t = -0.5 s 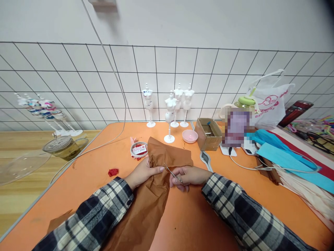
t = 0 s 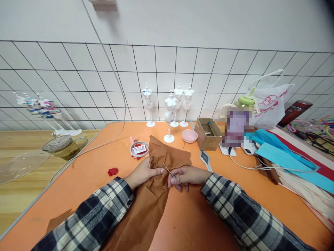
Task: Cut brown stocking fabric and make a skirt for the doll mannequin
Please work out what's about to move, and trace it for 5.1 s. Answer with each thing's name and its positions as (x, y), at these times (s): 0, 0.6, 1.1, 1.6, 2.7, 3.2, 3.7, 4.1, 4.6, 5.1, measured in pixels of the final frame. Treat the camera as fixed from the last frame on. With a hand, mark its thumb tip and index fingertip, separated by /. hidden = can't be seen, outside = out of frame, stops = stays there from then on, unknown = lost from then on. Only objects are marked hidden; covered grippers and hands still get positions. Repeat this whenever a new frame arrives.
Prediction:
left hand: (165, 171)/(164, 161) (165, 170)/(164, 157) (165, 170)/(164, 158) (165, 171)/(164, 161) (166, 177)/(166, 168) stops
right hand: (170, 183)/(170, 188) (169, 185)/(170, 188) (168, 185)/(170, 186) (168, 186)/(172, 186) (168, 186)/(171, 190) (169, 188)/(172, 188) (169, 184)/(169, 192) (169, 184)/(170, 191) (169, 189)/(167, 191) (169, 190)/(172, 189)

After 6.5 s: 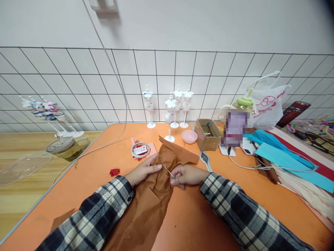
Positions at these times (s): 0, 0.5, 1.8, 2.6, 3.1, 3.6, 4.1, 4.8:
small metal scissors: (171, 174) (172, 176) (171, 176) (170, 177) (171, 174) (170, 177) (170, 177) (171, 181)
left hand: (162, 167)/(168, 155) (166, 168)/(170, 152) (163, 170)/(167, 153) (165, 173)/(170, 156) (160, 162)/(165, 150) (166, 171)/(171, 155) (165, 173)/(171, 157) (166, 176)/(172, 162)
right hand: (169, 186)/(174, 186) (169, 183)/(172, 189) (170, 185)/(168, 192) (168, 187)/(170, 190) (169, 185)/(172, 186) (169, 188)/(172, 191) stops

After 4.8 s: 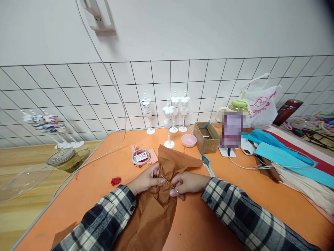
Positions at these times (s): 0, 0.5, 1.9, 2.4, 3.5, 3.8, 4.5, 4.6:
brown stocking fabric: (159, 199) (159, 196) (158, 191) (157, 196) stops
small metal scissors: (173, 187) (174, 183) (175, 160) (180, 162) (165, 194) (172, 175) (166, 181) (166, 183)
left hand: (167, 182)/(173, 167) (160, 163)/(158, 166) (160, 167)/(164, 166) (162, 180)/(166, 174) (161, 163)/(165, 163) (161, 163)/(165, 165) (159, 173)/(163, 167) (160, 174)/(161, 173)
right hand: (170, 198)/(174, 198) (171, 192)/(171, 193) (173, 171)/(174, 161) (177, 176)/(179, 159) (165, 206)/(166, 196) (167, 172)/(163, 183) (164, 187)/(160, 197) (164, 189)/(161, 195)

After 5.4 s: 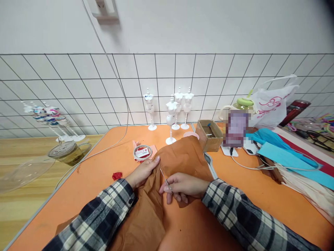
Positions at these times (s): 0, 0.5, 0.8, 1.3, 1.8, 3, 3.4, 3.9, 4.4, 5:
left hand: (160, 158)/(168, 161) (161, 162)/(169, 164) (162, 171)/(169, 162) (162, 170)/(168, 163) (163, 171)/(168, 162) stops
right hand: (162, 191)/(163, 196) (161, 187)/(163, 190) (161, 187)/(164, 189) (163, 185)/(163, 189) (161, 186)/(165, 190) (162, 186)/(164, 192) (161, 187)/(165, 191) stops

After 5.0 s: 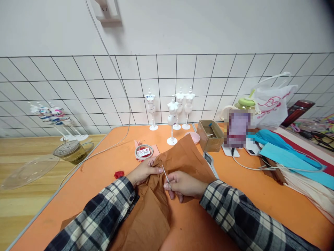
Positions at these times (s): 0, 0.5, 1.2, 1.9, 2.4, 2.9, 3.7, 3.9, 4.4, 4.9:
left hand: (165, 172)/(169, 163) (165, 174)/(170, 165) (164, 176)/(172, 164) (164, 171)/(171, 160) (164, 171)/(171, 158) (164, 172)/(170, 159) (164, 172)/(170, 158) (164, 172)/(170, 159) (164, 175)/(171, 160) (164, 174)/(172, 157)

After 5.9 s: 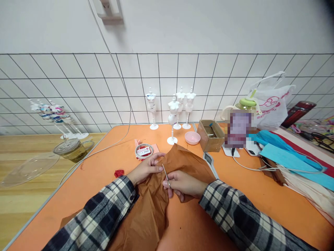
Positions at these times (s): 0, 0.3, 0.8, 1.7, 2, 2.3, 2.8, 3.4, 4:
left hand: (163, 170)/(167, 154) (164, 170)/(168, 153) (165, 170)/(168, 153) (164, 167)/(163, 165) (164, 164)/(163, 165) (163, 164)/(162, 161) (164, 167)/(167, 160) (163, 167)/(163, 160) (164, 166)/(163, 158)

